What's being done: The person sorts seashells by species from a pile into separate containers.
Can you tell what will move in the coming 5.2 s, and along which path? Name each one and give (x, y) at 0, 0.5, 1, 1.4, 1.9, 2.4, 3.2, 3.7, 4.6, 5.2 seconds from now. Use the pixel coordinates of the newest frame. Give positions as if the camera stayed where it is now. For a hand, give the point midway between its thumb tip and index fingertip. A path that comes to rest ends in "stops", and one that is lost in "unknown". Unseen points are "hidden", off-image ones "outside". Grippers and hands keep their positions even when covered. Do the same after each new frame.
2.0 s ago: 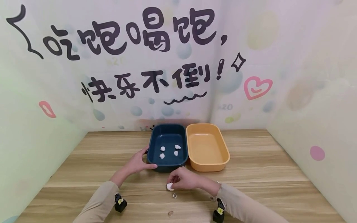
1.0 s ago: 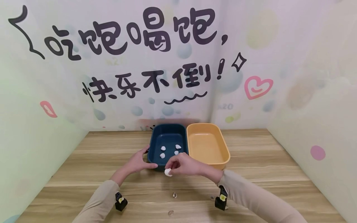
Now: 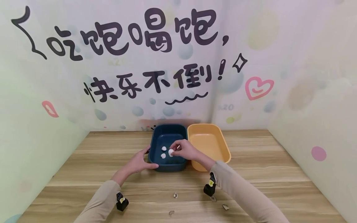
right hand: (170, 151) (170, 145) (175, 140) (176, 141) (182, 148) (189, 161) (212, 177) (216, 184) stops

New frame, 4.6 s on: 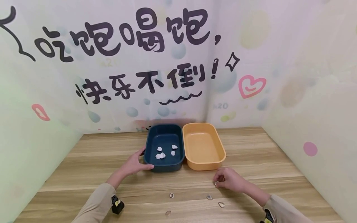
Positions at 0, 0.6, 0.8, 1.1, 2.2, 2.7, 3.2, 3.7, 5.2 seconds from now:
small pale spiral shell: (216, 185) (214, 184) (214, 184) (213, 181) (209, 149) (201, 147) stops
right hand: (214, 184) (213, 183) (213, 183) (212, 179) (207, 148) (205, 137) (208, 139) (206, 146) (216, 195)

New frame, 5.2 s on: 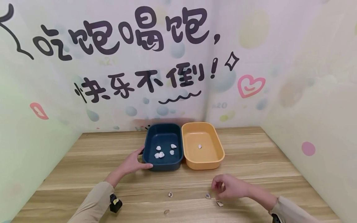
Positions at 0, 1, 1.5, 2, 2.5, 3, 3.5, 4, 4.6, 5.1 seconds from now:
small tan pointed shell: (220, 203) (218, 199) (219, 189) (216, 173) (214, 156) (211, 142) (208, 150) stops
right hand: (214, 194) (218, 199) (217, 188) (215, 173) (212, 156) (210, 142) (211, 142) (209, 147) (203, 157) (201, 168)

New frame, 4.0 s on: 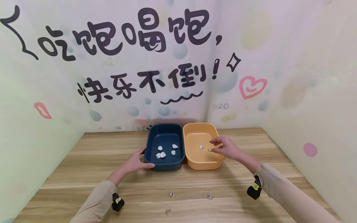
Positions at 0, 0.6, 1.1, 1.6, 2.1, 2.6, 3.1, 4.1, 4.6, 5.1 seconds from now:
small greyish spiral shell: (209, 196) (209, 196) (209, 196) (209, 196) (209, 196) (209, 197) (208, 194) (207, 165) (206, 155) (206, 145)
right hand: (210, 147) (205, 157) (203, 168) (203, 182) (205, 194) (207, 197) (207, 195) (205, 166) (205, 155) (205, 145)

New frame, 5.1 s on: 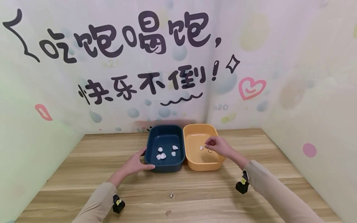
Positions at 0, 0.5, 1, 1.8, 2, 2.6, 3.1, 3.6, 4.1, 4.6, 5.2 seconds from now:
small brown and white shell: (172, 196) (172, 196) (172, 196) (172, 196) (172, 196) (172, 196) (172, 196) (175, 195) (177, 194) (182, 187) (198, 165)
right hand: (205, 146) (209, 140) (206, 146) (184, 162) (176, 171) (167, 192) (170, 197) (173, 196) (174, 195) (181, 187) (196, 167)

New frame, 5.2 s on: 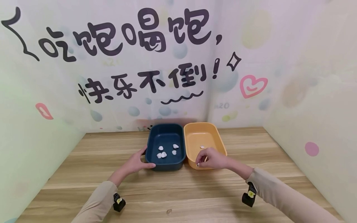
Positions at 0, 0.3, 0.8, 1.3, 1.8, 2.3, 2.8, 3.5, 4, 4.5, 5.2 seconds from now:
small brown and white shell: (198, 164) (200, 159) (202, 150) (190, 150) stops
small light brown shell: (168, 211) (168, 211) (168, 211) (168, 211) (168, 211) (168, 211) (168, 211) (168, 211) (168, 210) (170, 210) (185, 185)
right hand: (196, 166) (199, 160) (200, 151) (199, 141) (198, 143) (190, 151) (177, 168) (165, 203) (166, 212) (169, 209) (185, 185)

